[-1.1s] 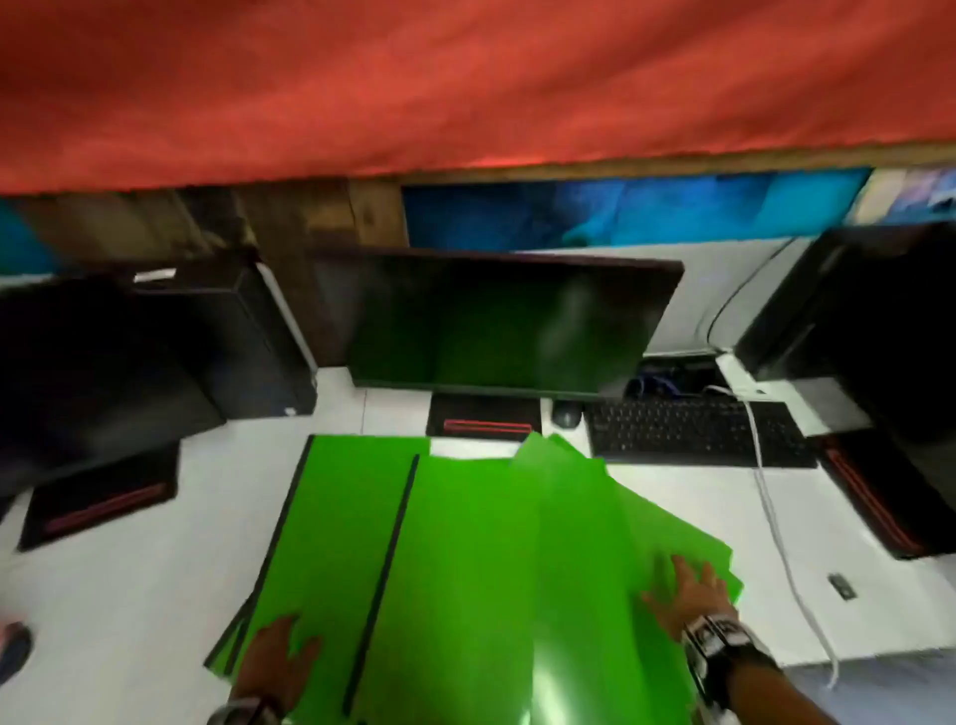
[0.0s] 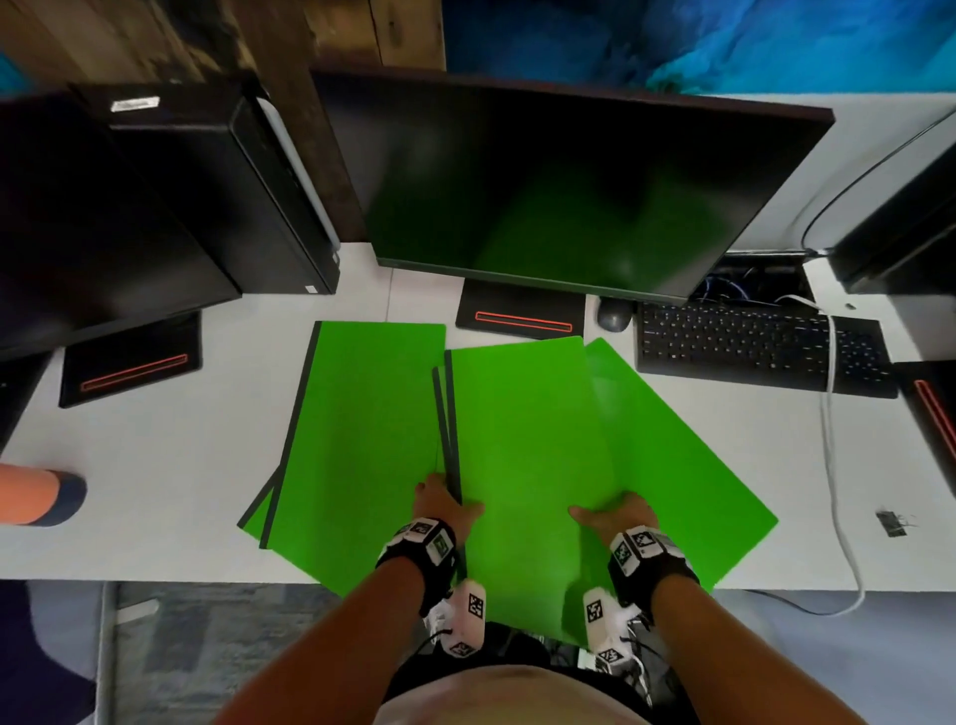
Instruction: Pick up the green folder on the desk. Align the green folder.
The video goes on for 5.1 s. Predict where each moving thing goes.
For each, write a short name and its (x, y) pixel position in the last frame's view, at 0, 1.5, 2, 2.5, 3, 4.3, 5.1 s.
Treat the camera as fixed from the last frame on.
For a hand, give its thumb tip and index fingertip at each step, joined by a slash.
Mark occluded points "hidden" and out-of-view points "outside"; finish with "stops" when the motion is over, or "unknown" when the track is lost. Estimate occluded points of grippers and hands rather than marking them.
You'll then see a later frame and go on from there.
green folder with black spine: (363, 441) (378, 454) (380, 460) (319, 457) (388, 448) (361, 414) (319, 407)
green folder with black spine: (530, 486) (563, 464) (518, 521) (546, 500) (508, 477) hidden hidden
green folder with black spine: (672, 463) (672, 463) (672, 463) (672, 463) (672, 463) (660, 472) (632, 483)
green folder with black spine: (291, 538) (253, 524) hidden hidden hidden hidden hidden
left hand: (486, 505)/(451, 485) (347, 461)/(296, 440) (358, 501)/(288, 479) (276, 498)/(264, 475) (341, 509)/(332, 484) (326, 480)/(321, 469) (297, 480)/(276, 490)
right hand: (571, 511)/(631, 497) (599, 482)/(621, 491) (544, 522)/(586, 505) (581, 510)/(618, 494) (574, 474)/(602, 463) (605, 493)/(658, 454) (543, 504)/(633, 464)

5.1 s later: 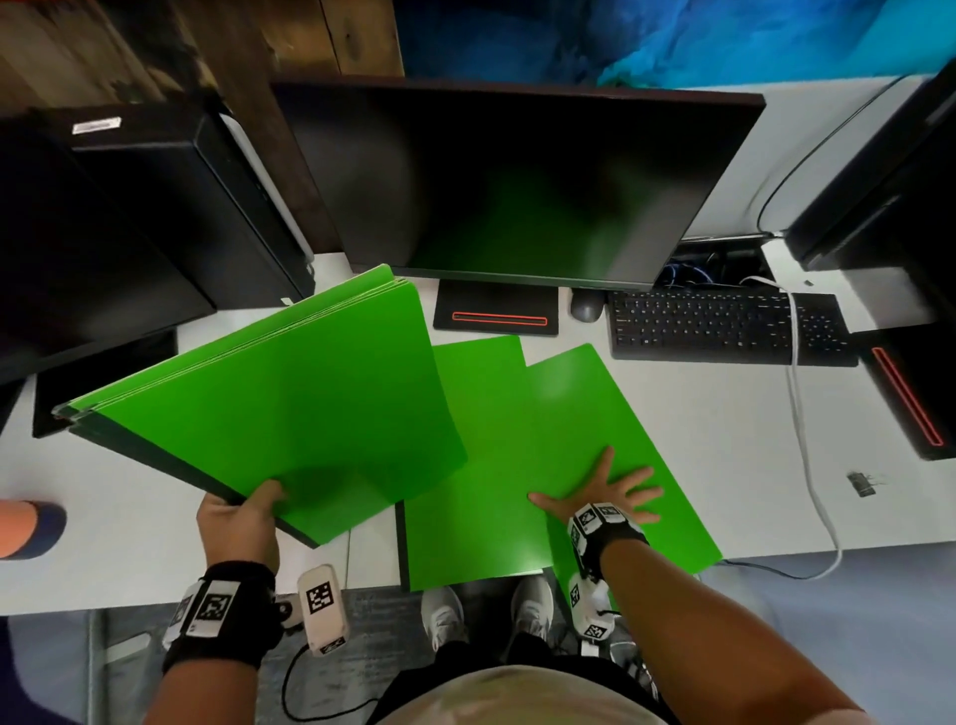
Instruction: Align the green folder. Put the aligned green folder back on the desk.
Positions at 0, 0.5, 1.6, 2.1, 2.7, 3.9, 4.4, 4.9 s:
green folder with black spine: (299, 411) (330, 414) (286, 386) (313, 409) hidden hidden hidden hidden
green folder with black spine: (478, 463) (511, 454) (439, 321) (405, 333) (440, 335) (319, 406) (160, 455) (166, 447)
green folder with black spine: (612, 463) (604, 471) (615, 382) (555, 364) hidden hidden hidden hidden
left hand: (281, 484)/(260, 493) (306, 476)/(301, 463) (268, 464)/(254, 455) (338, 450)/(338, 416) (394, 427)/(385, 382) (301, 445)/(290, 402) (198, 462)/(215, 452) (197, 471)/(210, 459)
right hand: (529, 492)/(614, 447) (572, 480)/(650, 441) (632, 432)/(635, 400) (561, 416)/(569, 384) (544, 414)/(553, 372) (486, 376)/(488, 378) (336, 449)/(338, 437) (323, 434)/(335, 428)

